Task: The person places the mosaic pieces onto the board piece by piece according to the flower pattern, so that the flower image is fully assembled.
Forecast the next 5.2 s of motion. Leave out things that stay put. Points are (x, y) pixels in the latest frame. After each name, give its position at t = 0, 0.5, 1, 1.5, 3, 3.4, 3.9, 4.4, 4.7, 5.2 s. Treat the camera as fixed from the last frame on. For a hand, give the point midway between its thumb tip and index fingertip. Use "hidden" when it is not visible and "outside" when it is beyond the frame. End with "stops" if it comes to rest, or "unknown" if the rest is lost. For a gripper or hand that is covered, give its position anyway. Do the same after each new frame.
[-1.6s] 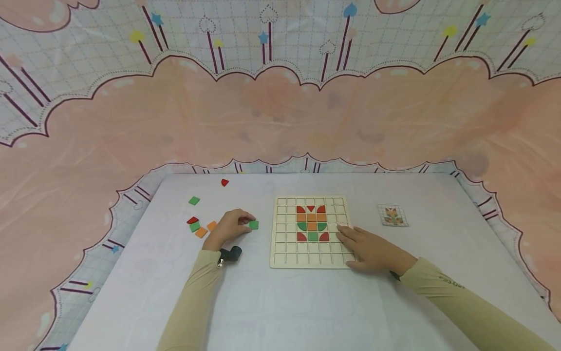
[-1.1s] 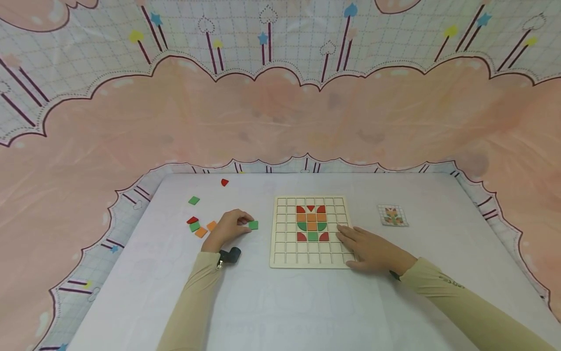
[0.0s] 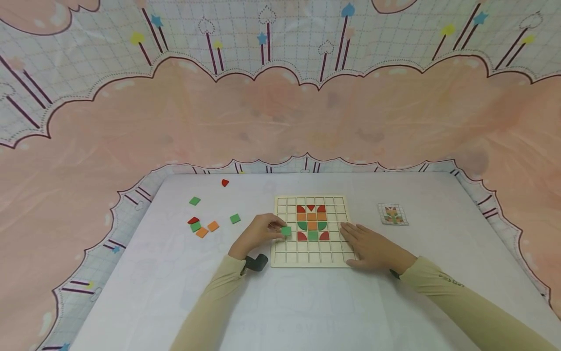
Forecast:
green square tile: (235, 218) (235, 218) (235, 218) (235, 218) (235, 218) (237, 218) (261, 218) (293, 221) (308, 223) (328, 231)
left hand: (280, 232) (284, 235) (285, 236) (264, 221) (229, 220) (231, 219) (255, 220) (286, 223) (301, 226) (322, 232)

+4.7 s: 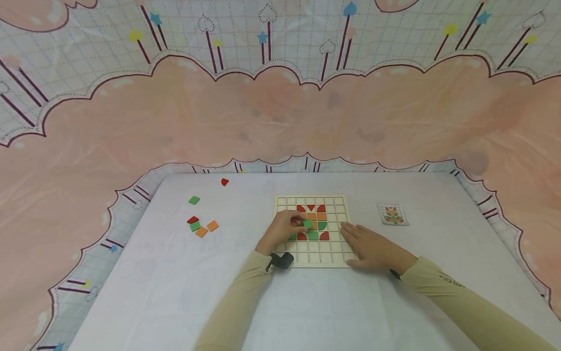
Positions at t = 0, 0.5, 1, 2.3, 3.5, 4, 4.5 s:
green square tile: (308, 223) (328, 231) (334, 235) stops
left hand: (301, 226) (322, 232) (327, 236) (298, 226) (205, 218) (199, 222) (190, 222)

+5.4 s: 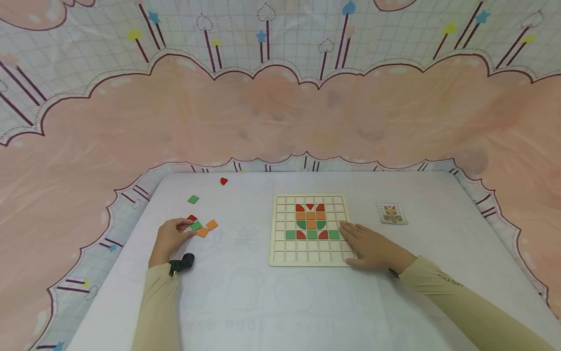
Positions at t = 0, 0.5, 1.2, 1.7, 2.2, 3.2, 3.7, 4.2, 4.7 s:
green square tile: (196, 225) (194, 226) (207, 219) (254, 219) (292, 230) (313, 245) stops
left hand: (189, 228) (186, 229) (201, 221) (246, 221) (285, 231) (306, 246) (295, 238) (260, 221) (223, 217)

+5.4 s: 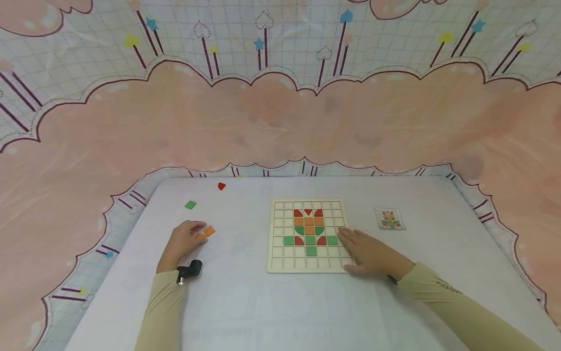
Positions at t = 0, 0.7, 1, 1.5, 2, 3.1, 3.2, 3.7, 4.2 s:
orange square tile: (202, 236) (195, 237) (195, 238) (196, 237) (208, 228) (293, 246) (295, 248) (298, 250) (300, 250)
left hand: (200, 231) (189, 239) (189, 239) (190, 238) (205, 229) (288, 247) stops

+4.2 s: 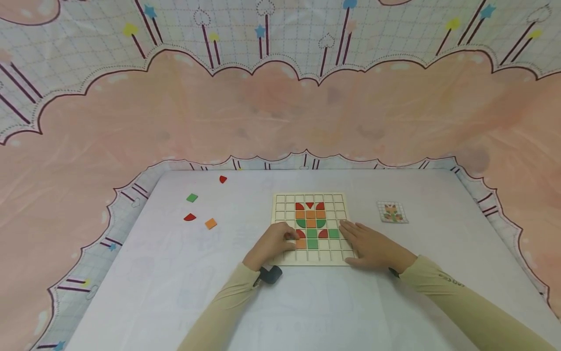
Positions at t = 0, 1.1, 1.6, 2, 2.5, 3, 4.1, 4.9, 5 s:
orange square tile: (210, 223) (210, 223) (210, 223) (210, 223) (210, 223) (210, 223) (214, 224) (260, 224) (266, 226)
left hand: (292, 244) (218, 217) (206, 221) (205, 224) (204, 224) (204, 224) (208, 225) (253, 226) (260, 227)

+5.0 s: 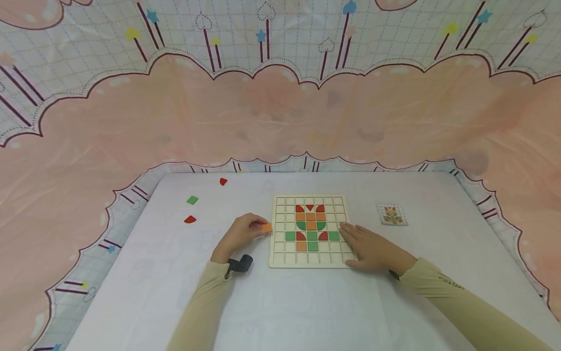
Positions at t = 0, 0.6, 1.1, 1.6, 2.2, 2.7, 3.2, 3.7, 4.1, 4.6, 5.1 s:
orange square tile: (266, 228) (301, 236) (319, 243) (323, 246) stops
left hand: (260, 229) (294, 237) (312, 245) (318, 247) (318, 246) (281, 214) (217, 190) (190, 188) (187, 196) (193, 200) (192, 203)

